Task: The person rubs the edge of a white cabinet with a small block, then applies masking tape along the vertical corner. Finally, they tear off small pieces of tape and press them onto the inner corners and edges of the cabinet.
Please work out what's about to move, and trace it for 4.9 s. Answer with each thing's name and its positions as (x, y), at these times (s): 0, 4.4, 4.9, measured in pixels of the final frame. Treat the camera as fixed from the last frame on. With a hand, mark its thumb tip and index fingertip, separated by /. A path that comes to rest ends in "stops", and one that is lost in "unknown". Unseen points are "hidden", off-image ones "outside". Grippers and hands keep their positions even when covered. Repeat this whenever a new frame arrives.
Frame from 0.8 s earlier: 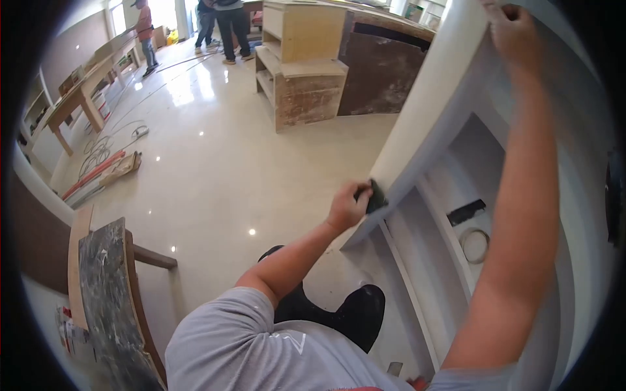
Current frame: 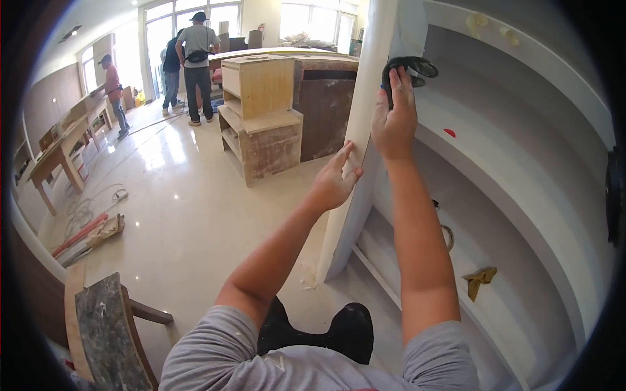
dark green rubbing pad: (404, 70) hidden (360, 211)

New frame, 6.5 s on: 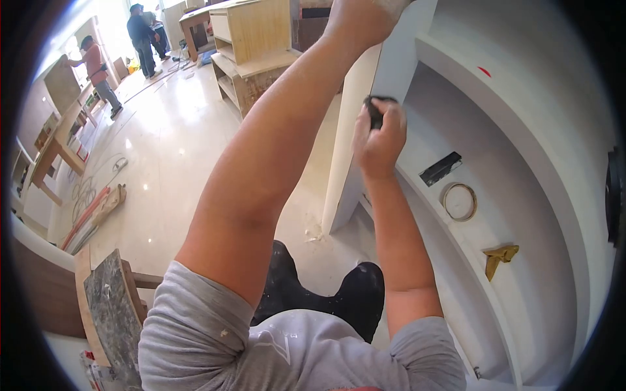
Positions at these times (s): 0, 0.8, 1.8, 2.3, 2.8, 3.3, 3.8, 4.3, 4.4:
dark green rubbing pad: (378, 108) (362, 55) (377, 47) (345, 75) (523, 83) stops
roll of masking tape: (459, 201) (459, 201) (459, 201) (459, 201) (459, 199) (460, 197) (376, 172) (306, 230) (304, 232)
left hand: outside (366, 64)/(362, 48) (382, 58)/(383, 45) (361, 75)/(353, 61) (489, 59)/(495, 42) (429, 100)/(431, 84) (368, 203)/(369, 186) (310, 237)/(307, 233) (306, 240)/(303, 237)
right hand: (364, 112)/(374, 107) (401, 56)/(393, 60) (407, 58)/(397, 65) (392, 67)/(388, 74) (441, 199)/(440, 193) (462, 221)/(464, 213) (443, 114)/(452, 88) outside outside

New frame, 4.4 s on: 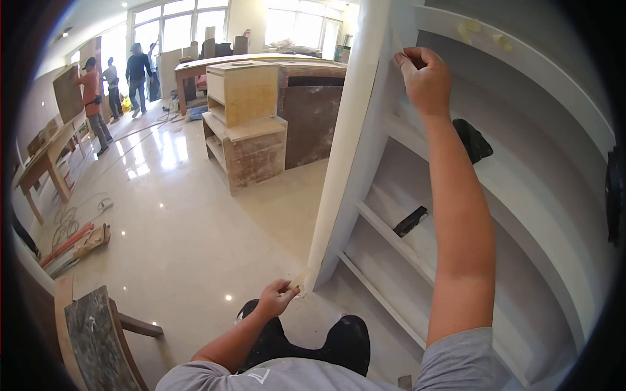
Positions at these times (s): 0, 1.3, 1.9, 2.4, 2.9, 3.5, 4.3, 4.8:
roll of masking tape: (294, 284) (298, 286) (297, 287) (299, 289) (289, 289) (289, 283) (336, 253) (344, 274)
left hand: (297, 290)/(294, 288) (299, 295)/(296, 293) (298, 296)/(295, 295) (299, 297)/(295, 296) (289, 297)/(286, 296) (290, 290)/(286, 289) (332, 267)/(331, 257) (336, 268)/(340, 259)
right hand: (399, 57)/(403, 54) (385, 63)/(388, 59) (386, 65)/(386, 58) (377, 61)/(402, 32) (344, 101)/(384, 48) (347, 117)/(383, 74) (351, 250)/(343, 237) (353, 271)/(346, 266)

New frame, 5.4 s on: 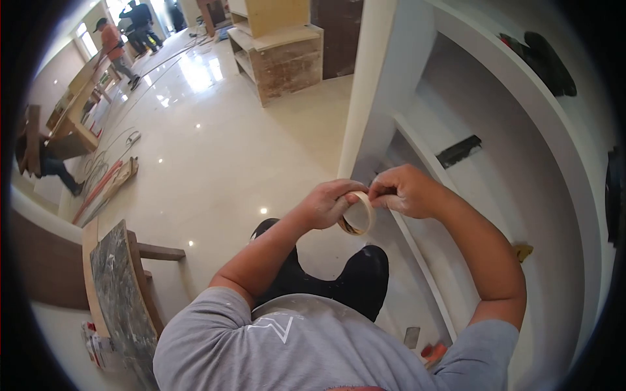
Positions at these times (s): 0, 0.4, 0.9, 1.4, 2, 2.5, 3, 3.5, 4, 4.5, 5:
roll of masking tape: (356, 213) (353, 213) (353, 215) (354, 215) (352, 215) (351, 214) (351, 219) (354, 215) (354, 195) (378, 124) outside
left hand: (356, 197)/(364, 189) (355, 198)/(362, 191) (357, 199)/(362, 192) (354, 197)/(362, 192) (358, 196)/(364, 192) (355, 195)/(361, 190) (357, 201)/(363, 195) (357, 195)/(365, 190) (360, 204)/(358, 180) (388, 155)/(378, 108) (446, 23)/outside
right hand: (377, 205)/(375, 198) (375, 207)/(374, 199) (375, 206)/(375, 201) (374, 206)/(377, 199) (374, 211)/(378, 206) (373, 209)/(374, 201) (374, 211)/(376, 204) (374, 208)/(381, 203) (380, 182)/(382, 183) (427, 48)/(431, 47) unknown

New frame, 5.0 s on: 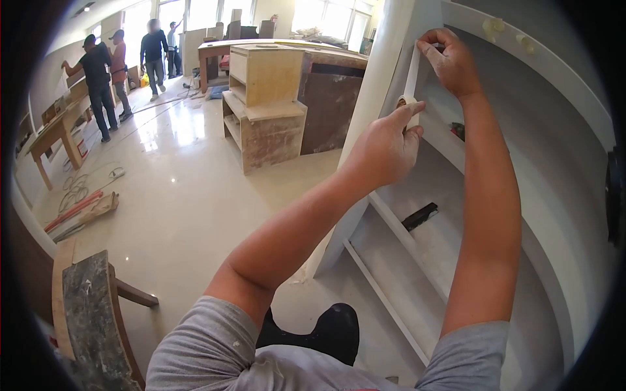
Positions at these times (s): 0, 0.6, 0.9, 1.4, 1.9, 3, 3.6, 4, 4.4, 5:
roll of masking tape: (408, 111) (404, 109) (404, 108) (402, 109) (401, 114) (397, 122) (377, 172) (376, 185) (371, 182) (370, 182)
left hand: (411, 133)/(416, 107) (408, 124)/(408, 102) (406, 125)/(406, 102) (405, 124)/(406, 104) (408, 127)/(406, 107) (407, 126)/(398, 109) (384, 188)/(390, 164) (388, 168)/(384, 158) (383, 165)/(380, 155) (384, 165)/(379, 156)
right hand: (420, 45)/(421, 42) (413, 43)/(416, 40) (412, 43)/(416, 39) (410, 44)/(415, 41) (409, 45)/(414, 42) (408, 47)/(410, 44) (406, 47)/(410, 45) (408, 47)/(410, 44) (407, 48)/(410, 44) (406, 53)/(410, 44)

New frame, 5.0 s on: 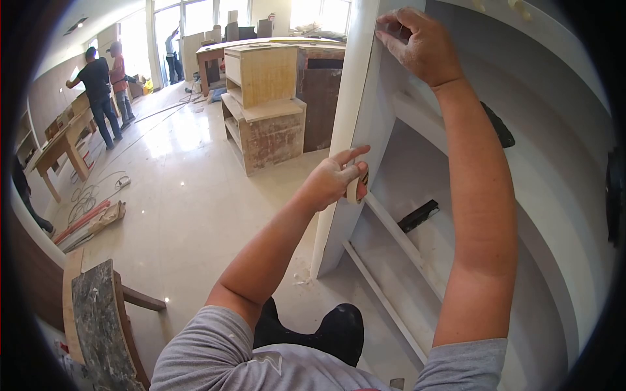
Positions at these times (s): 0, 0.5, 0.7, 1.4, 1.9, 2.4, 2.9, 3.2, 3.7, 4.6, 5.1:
right hand: (380, 33)/(383, 21) (380, 39)/(381, 20) (379, 49)/(387, 23) (375, 55)/(387, 23) (376, 68)/(386, 22) (375, 81)/(385, 18) (375, 81)/(386, 18) unknown

